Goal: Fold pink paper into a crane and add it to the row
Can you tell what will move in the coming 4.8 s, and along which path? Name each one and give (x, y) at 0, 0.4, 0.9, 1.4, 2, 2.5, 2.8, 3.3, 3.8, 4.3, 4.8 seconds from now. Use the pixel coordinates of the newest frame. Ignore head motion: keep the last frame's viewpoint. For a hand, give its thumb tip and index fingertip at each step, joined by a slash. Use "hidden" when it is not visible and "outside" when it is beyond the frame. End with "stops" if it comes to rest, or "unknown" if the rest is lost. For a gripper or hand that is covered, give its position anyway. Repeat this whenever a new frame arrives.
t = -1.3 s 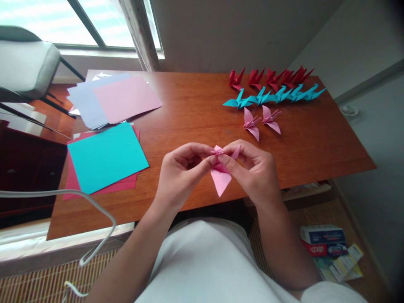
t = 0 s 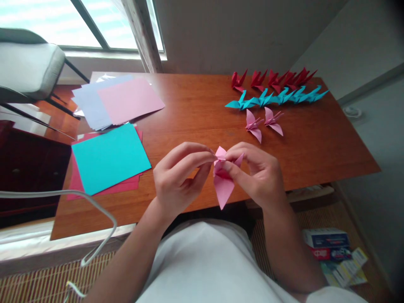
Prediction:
pink origami crane: (223, 171) (223, 169) (223, 174) (222, 174) (221, 176) (222, 176) (224, 175) (224, 178) (224, 178) (225, 181) (226, 182)
left hand: (211, 164)/(220, 164) (215, 167)/(215, 170) (215, 173)/(213, 178) (210, 172)/(213, 172) (217, 177)/(216, 175) (218, 169)/(214, 169) (218, 171)/(214, 169) (213, 168)/(216, 168) (211, 168)/(218, 169) (212, 176)/(220, 173) (212, 178)/(220, 176)
right hand: (221, 165)/(222, 169) (225, 171)/(221, 172) (223, 175)/(220, 178) (223, 175)/(220, 179) (222, 177)/(220, 181) (220, 173)/(222, 176) (222, 165)/(223, 170) (220, 166)/(222, 173) (220, 169)/(222, 175) (222, 169)/(222, 179) (224, 167)/(225, 180)

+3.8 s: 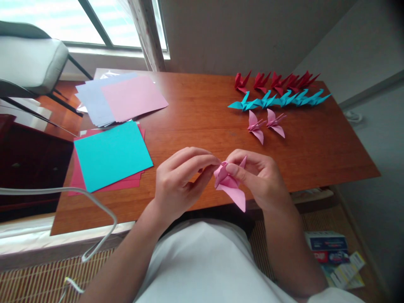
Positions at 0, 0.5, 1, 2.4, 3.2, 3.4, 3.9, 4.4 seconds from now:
left hand: (215, 167)/(221, 168) (215, 175)/(224, 172) (214, 177)/(223, 175) (227, 172)/(221, 178) (221, 169)/(219, 173) (224, 167)/(219, 173) (220, 168)/(218, 175) (218, 169)/(218, 176)

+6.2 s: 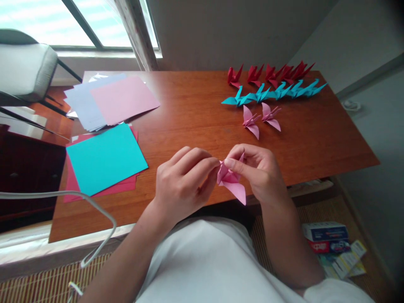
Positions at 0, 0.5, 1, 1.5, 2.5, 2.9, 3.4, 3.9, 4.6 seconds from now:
pink origami crane: (229, 175) (227, 177) (227, 175) (233, 173) (223, 177) (221, 169) (216, 162) (218, 171) (214, 164)
left hand: (215, 169)/(220, 168) (217, 170)/(221, 165) (214, 169)/(214, 168) (212, 167)/(214, 172) (219, 163)/(218, 169) (220, 161)/(216, 164) (213, 158)/(212, 162) (215, 168)/(214, 169) (212, 169)/(208, 174)
right hand: (223, 161)/(226, 169) (222, 162)/(225, 169) (223, 161)/(226, 169) (229, 156)/(234, 165) (217, 167)/(223, 174) (220, 161)/(220, 167) (230, 159)/(227, 159) (221, 158)/(222, 167) (223, 156)/(220, 162)

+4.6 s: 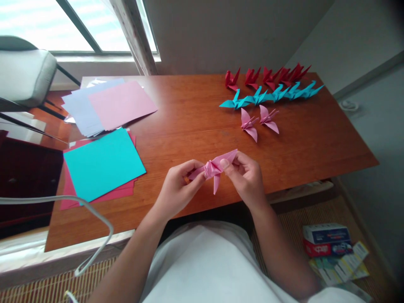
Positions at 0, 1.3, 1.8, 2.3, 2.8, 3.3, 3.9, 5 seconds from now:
pink origami crane: (213, 168) (218, 169) (219, 176) (224, 177) (230, 154) (235, 162) (244, 162) (300, 112)
left hand: (210, 174)/(207, 178) (207, 178)/(202, 184) (206, 186)/(207, 190) (213, 186)/(216, 185) (225, 167)/(223, 164) (231, 170)/(228, 180) (231, 162)/(224, 178) (227, 155)/(226, 168)
right hand: (221, 161)/(219, 166) (233, 151)/(232, 164) (232, 160)/(230, 172) (221, 167)/(217, 178) (244, 157)/(244, 152) (250, 157)/(246, 154) (260, 169)/(255, 162) (306, 106)/(302, 105)

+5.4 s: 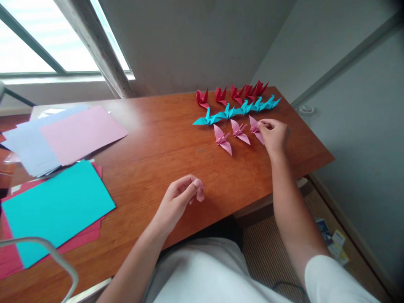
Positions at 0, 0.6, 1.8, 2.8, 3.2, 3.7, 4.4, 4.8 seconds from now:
right hand: (260, 123)/(256, 123) (258, 123)/(256, 122) (258, 123)/(256, 121) (274, 117)/(272, 117) (256, 143)/(253, 142) (255, 137)/(259, 134) stops

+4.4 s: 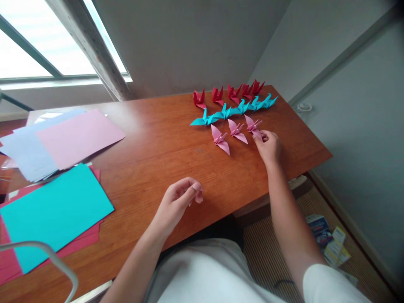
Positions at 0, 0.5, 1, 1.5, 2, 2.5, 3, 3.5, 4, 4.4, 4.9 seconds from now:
left hand: (202, 183)/(202, 194) (202, 184)/(202, 194) (202, 184)/(202, 195) (201, 184)/(202, 195) (203, 189)/(203, 200) (204, 191)/(204, 198) (204, 193)/(205, 199) (203, 193)/(205, 198) (134, 154)/(135, 145) (92, 150)/(97, 148) (93, 160)/(99, 160)
right hand: (255, 135)/(257, 134) (255, 135)/(258, 134) (259, 133)/(263, 128) (223, 162)/(221, 161) (197, 177)/(196, 182) (197, 179)/(196, 184) (198, 180)/(195, 182) (198, 181)/(195, 183) (195, 182)/(193, 185) stops

